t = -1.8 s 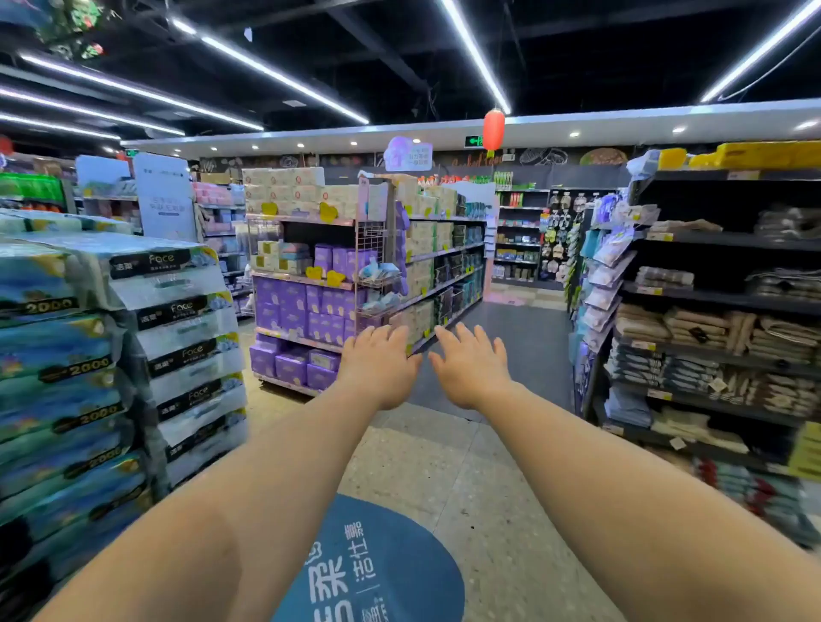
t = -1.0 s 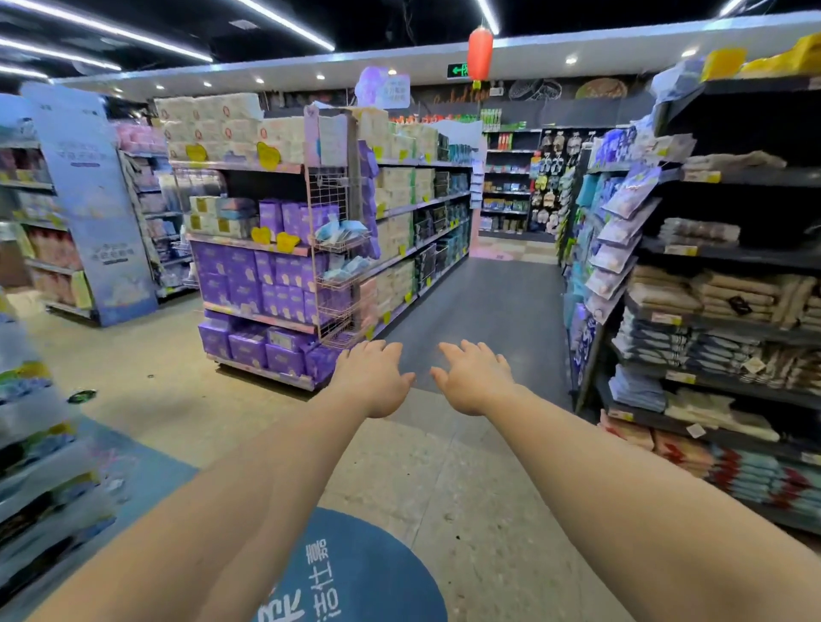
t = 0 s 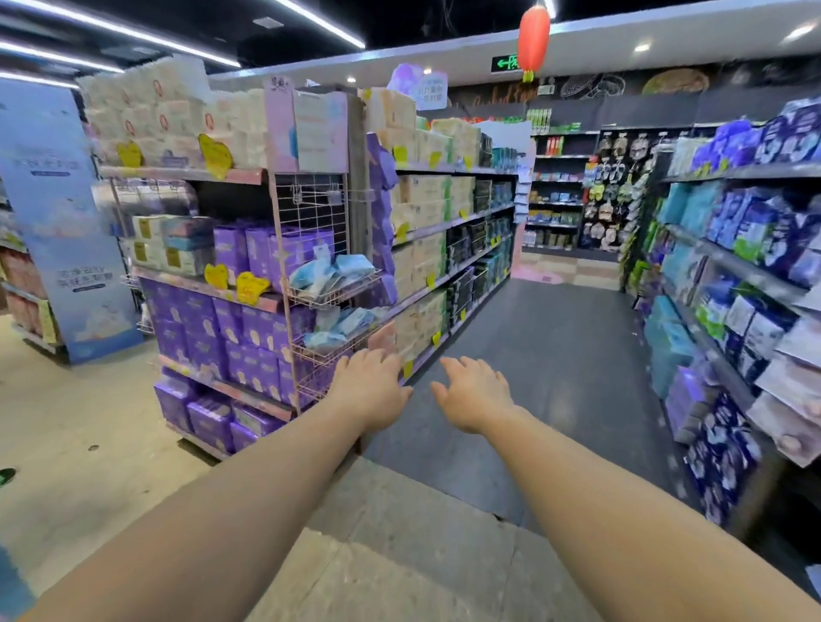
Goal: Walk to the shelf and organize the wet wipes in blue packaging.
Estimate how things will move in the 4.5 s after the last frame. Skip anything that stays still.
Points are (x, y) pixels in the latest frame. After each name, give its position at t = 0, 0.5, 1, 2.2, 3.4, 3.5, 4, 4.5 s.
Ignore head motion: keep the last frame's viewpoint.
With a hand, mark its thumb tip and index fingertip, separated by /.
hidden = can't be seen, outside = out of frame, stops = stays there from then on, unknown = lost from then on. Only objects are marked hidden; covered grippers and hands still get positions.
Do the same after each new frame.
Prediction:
thick blue wet wipes pack: hidden (316, 270) (316, 270) (325, 262) (310, 253) (318, 248) (337, 235) (348, 248)
left hand: (413, 385)/(397, 366) (407, 306)/(393, 295) (375, 268)/(362, 260) (346, 271)/(325, 262) (308, 250)/(306, 255) (311, 248)/(312, 252) (341, 246)/(325, 231) (343, 238)/(325, 229)
right hand: (433, 379)/(444, 365) (425, 302)/(425, 292) (389, 267)/(389, 262) (362, 274)/(345, 252) (342, 251)/(328, 254) (334, 244)/(320, 240) (347, 243)/(339, 231) (354, 252)/(342, 247)

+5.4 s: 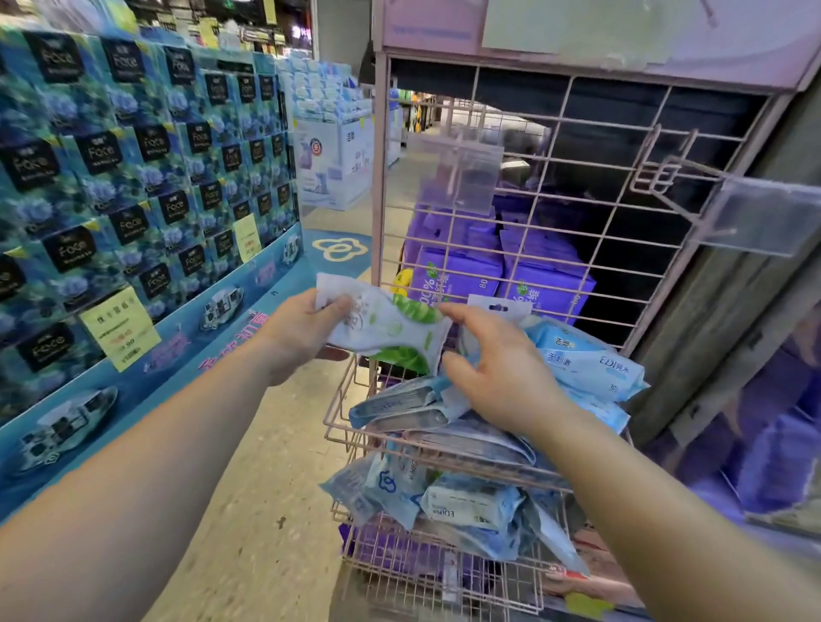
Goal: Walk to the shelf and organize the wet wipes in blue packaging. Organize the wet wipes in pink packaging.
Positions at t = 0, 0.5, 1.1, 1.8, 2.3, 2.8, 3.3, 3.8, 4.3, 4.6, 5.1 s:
white and green wipes packet: (382, 326) (404, 288) (384, 311) (381, 305) (380, 288) (371, 270) (382, 312) hidden hidden hidden hidden
flat light blue wipes packet: (398, 400) (398, 400) (398, 374) (402, 326) (399, 313) (407, 320) (377, 397) (432, 356) (427, 356) (378, 410) (421, 353)
pink wet wipes packet: (423, 417) (423, 417) (411, 400) (423, 365) (444, 329) (468, 320) (431, 350) (393, 357) (391, 342) (368, 322) (370, 380)
pink wet wipes packet: hidden hidden (450, 432) (450, 432) (450, 432) (450, 432) (450, 432) (450, 432) (432, 411) (415, 374) (399, 357)
left hand: (351, 298)/(357, 311) (394, 296)/(407, 287) (382, 322)/(383, 306) (407, 366)/(398, 338) (410, 337)/(424, 323) (395, 308)/(401, 296) (396, 351)/(388, 323) (395, 372)/(388, 353) (391, 347)/(379, 343) (365, 326)/(366, 324) (391, 328)/(394, 327)
right hand: (443, 351)/(436, 299) (410, 319)/(423, 314) (418, 377)/(428, 368) (413, 289)/(472, 255) (435, 335)/(445, 332) (464, 334)/(482, 332) (421, 357)/(443, 348) (449, 356)/(437, 339) (456, 412)/(472, 418) (443, 365)/(437, 373) (417, 395)/(424, 387)

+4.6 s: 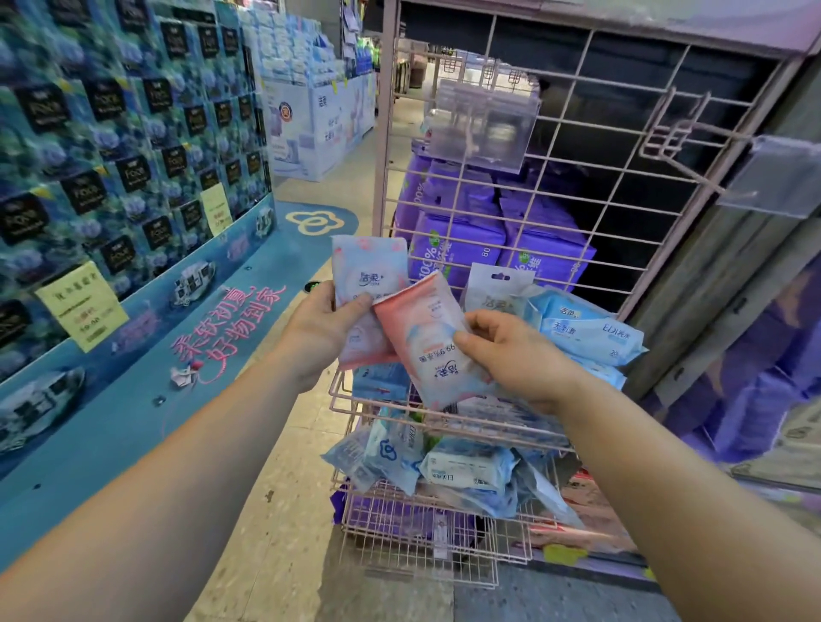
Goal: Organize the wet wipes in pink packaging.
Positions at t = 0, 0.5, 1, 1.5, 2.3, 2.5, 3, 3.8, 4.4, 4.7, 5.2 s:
white and green wipes packet: hidden hidden hidden hidden hidden hidden hidden hidden hidden (365, 282) (388, 283)
flat light blue wipes packet: (381, 381) (424, 323) stops
pink wet wipes packet: (367, 292) (372, 351) (379, 336) hidden hidden hidden hidden hidden hidden hidden hidden
pink wet wipes packet: (432, 341) (414, 324) (459, 268) (382, 327) (370, 306) (372, 306) (410, 328) (396, 334) (350, 343) hidden hidden
pink wet wipes packet: (494, 413) (494, 413) (494, 413) (494, 413) (449, 403) (440, 401) (459, 358) (490, 258) (388, 292) (426, 325) (374, 331)
left hand: (370, 295)/(368, 293) (398, 297)/(399, 296) (375, 312)/(385, 307) (387, 313)/(384, 306) (376, 300)/(368, 289) (376, 301)/(370, 287) (411, 326)/(399, 306) (402, 312)/(393, 308) (397, 294)/(380, 284) (420, 349)/(413, 301) (379, 364)/(378, 326)
right hand: (452, 333)/(445, 341) (427, 363)/(431, 355) (506, 231)/(531, 191) (438, 259)/(443, 238) (409, 390)/(447, 407) (433, 381)/(462, 395) (459, 310)/(466, 340) (537, 248)/(530, 245) (434, 303)/(457, 289) (414, 337)/(432, 301) (448, 297)/(452, 293)

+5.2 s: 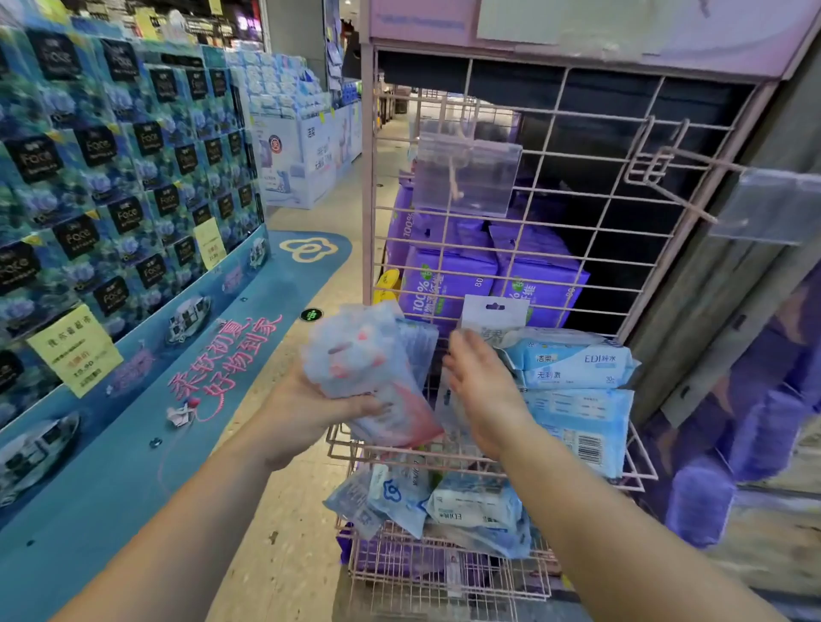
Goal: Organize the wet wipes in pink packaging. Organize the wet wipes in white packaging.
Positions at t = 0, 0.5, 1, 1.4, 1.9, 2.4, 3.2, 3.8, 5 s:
thick blue wet wipes pack: (571, 360) (571, 360) (571, 360) (571, 360) (571, 360) (600, 366) (442, 423) (442, 423) (402, 406)
thick blue wet wipes pack: (577, 427) (577, 427) (577, 427) (577, 427) (577, 427) (577, 427) (610, 437) (536, 389) (540, 390)
white and green wipes packet: (383, 320) (402, 318) (513, 236) (626, 219) (721, 239) (779, 252) (666, 279) (637, 297) (577, 344)
flat light blue wipes packet: (417, 346) (417, 351) (460, 289) (598, 305) (677, 314) (741, 334) (642, 343) (624, 380) hidden
pink wet wipes packet: hidden hidden (367, 313) (405, 293) stops
pink wet wipes packet: (369, 376) (372, 382) (382, 371) (403, 368) (409, 356) stops
left hand: (377, 408)/(375, 368) (376, 406)/(375, 364) (388, 388)/(386, 345) (405, 367)/(406, 327) (484, 361)/(450, 302) (539, 371)/(524, 319) (594, 478)/(574, 364) (547, 373)/(467, 314) (388, 435)/(392, 372)
right hand: (444, 333)/(448, 325) (400, 380)/(399, 355) (463, 288)/(480, 276) (611, 289)/(612, 273) (711, 296)/(681, 281) (772, 312)/(742, 299) (656, 330)/(650, 321) (640, 356)/(631, 343) (525, 394)/(547, 360)

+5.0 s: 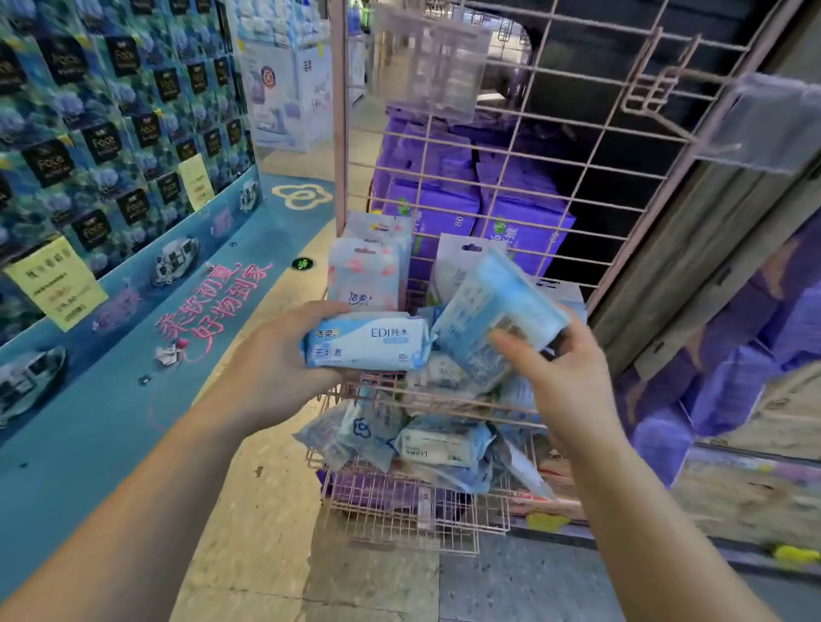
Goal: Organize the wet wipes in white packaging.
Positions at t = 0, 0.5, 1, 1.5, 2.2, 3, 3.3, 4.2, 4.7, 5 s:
thick blue wet wipes pack: (368, 342) (368, 458) (411, 426) (393, 421) stops
thick blue wet wipes pack: (498, 321) (481, 514) (511, 460) (509, 430) (509, 430) hidden hidden hidden hidden hidden
pink wet wipes packet: (323, 436) (323, 436) (323, 436) (331, 442) (346, 454) (416, 362) (333, 273) (359, 295) (358, 305) (385, 290)
left hand: (351, 369)/(357, 306) (353, 486)/(355, 427) (404, 455)/(397, 404) (331, 474)/(315, 431) (336, 458)/(330, 477) (375, 351)/(373, 336) (337, 296)/(331, 262) (375, 334)/(363, 272) (368, 339)/(350, 277) (391, 313)/(387, 299)
right hand: (489, 333)/(516, 300) (486, 499)/(483, 489) (527, 445)/(504, 443) (508, 431)/(490, 439) (466, 501)/(469, 512) (411, 407)/(404, 383) (421, 328)/(436, 290) (357, 310)/(389, 276) (350, 318)/(379, 287) (576, 319)/(568, 318)

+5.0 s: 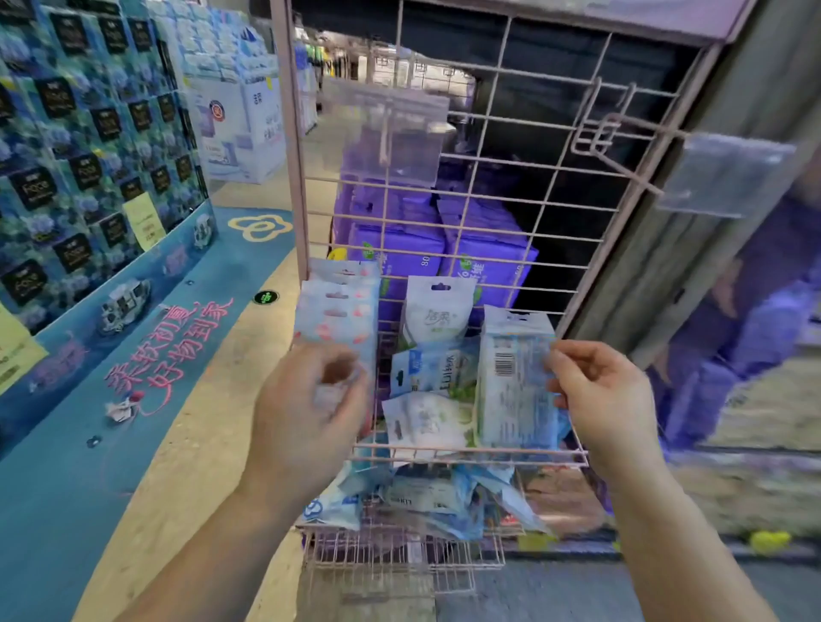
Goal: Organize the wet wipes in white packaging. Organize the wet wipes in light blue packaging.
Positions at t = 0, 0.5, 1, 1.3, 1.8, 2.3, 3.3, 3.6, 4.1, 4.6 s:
white and green wipes packet: (518, 319) (518, 319) (518, 319) (518, 319) (518, 319) hidden hidden hidden hidden (518, 389)
flat light blue wipes packet: (518, 391) (530, 391) (567, 404) (567, 404) (567, 404) (567, 404) (547, 384) (590, 327) (570, 417) (530, 379)
white and green wipes packet: (428, 426) (447, 420) (434, 416) (435, 392) (447, 334) (454, 373) (447, 335) stops
flat light blue wipes packet: (434, 369) (434, 369) (430, 365) (441, 334) (598, 275) (598, 364) (556, 389) (566, 407) (553, 330) hidden
left hand: (367, 371)/(361, 356) (464, 434)/(427, 401) (431, 420)/(426, 385) (427, 382)/(415, 351) (451, 271)/(461, 264) (480, 329)/(461, 305) (509, 374)/(515, 365) (489, 353)/(500, 330) (497, 398)/(500, 353) (474, 394)/(413, 340)
right hand: (552, 353)/(544, 352) (506, 386)/(544, 337) (445, 354)/(422, 346) (457, 317)/(445, 314) (640, 274)/(641, 276) (633, 339)/(622, 346) (553, 334)/(553, 348) (565, 374)/(556, 372) (528, 368)/(509, 362) (536, 381)/(554, 374)

